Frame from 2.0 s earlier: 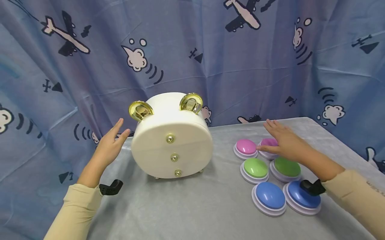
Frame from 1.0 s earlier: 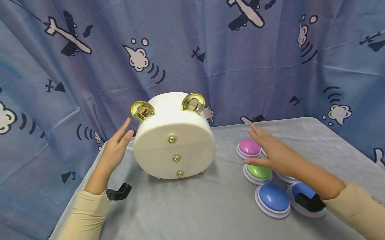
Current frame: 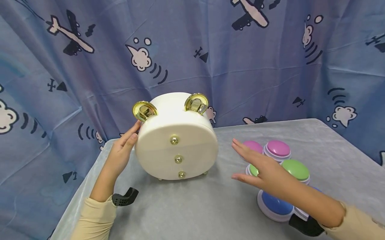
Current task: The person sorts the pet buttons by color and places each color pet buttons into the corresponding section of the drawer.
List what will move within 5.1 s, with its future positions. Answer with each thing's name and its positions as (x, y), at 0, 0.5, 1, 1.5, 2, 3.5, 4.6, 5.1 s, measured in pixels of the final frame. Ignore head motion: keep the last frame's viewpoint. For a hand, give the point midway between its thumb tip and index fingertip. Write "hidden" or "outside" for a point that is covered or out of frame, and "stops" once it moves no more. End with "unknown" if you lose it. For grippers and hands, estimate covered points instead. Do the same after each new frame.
white top drawer with gold knob: (174, 137) (174, 137) (174, 137) (174, 137) (175, 137) (177, 150) (179, 170) (180, 172)
right hand: (236, 159) (222, 168) (199, 163) (189, 154) (184, 145) (179, 159) (181, 183) (181, 185)

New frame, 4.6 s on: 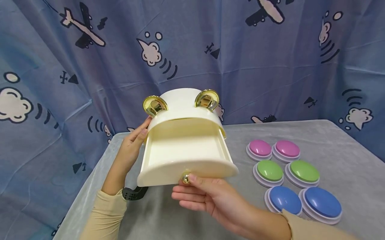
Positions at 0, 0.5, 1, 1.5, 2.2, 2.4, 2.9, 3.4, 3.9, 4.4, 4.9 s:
right hand: (190, 180) (190, 182) (190, 193) (244, 147) (268, 123) (268, 127) (268, 133) (266, 138) (263, 142) (263, 146) (262, 146)

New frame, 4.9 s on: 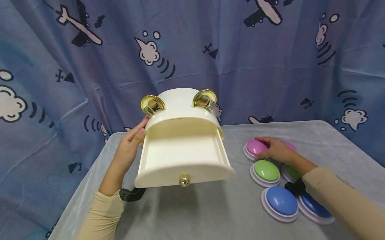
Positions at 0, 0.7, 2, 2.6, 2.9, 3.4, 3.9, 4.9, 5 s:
pink pet button: (256, 149) (253, 132) (226, 123) (186, 132) (176, 138) (169, 143) (166, 146) stops
right hand: (259, 146) (258, 130) (231, 119) (192, 128) (183, 134) (173, 140) (170, 142) stops

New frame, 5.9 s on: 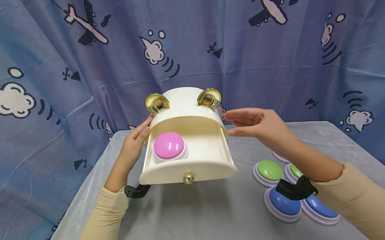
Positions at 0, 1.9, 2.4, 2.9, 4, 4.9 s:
pink pet button: (281, 156) (281, 156) (281, 156) (281, 156) (285, 149) (259, 123)
right hand: (233, 124) (300, 136) (299, 139) (293, 141) (291, 147) (269, 124)

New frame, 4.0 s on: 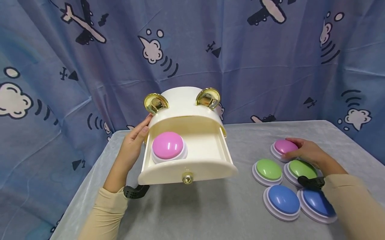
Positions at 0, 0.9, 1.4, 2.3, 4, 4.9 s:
pink pet button: (285, 149) (262, 125) (243, 124) (217, 131) (204, 143) (205, 145)
right hand: (290, 146) (268, 124) (248, 121) (222, 128) (210, 142) (226, 146)

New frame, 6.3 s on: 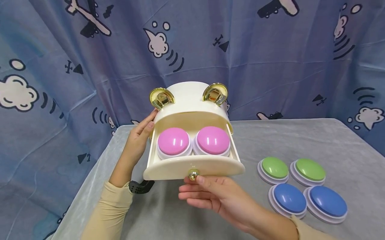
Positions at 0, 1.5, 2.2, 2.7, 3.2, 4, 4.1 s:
white top drawer with gold knob: (194, 164) (191, 139) (190, 133) (191, 131) (190, 128) stops
right hand: (196, 181) (193, 148) (193, 139) (193, 136) (193, 132) stops

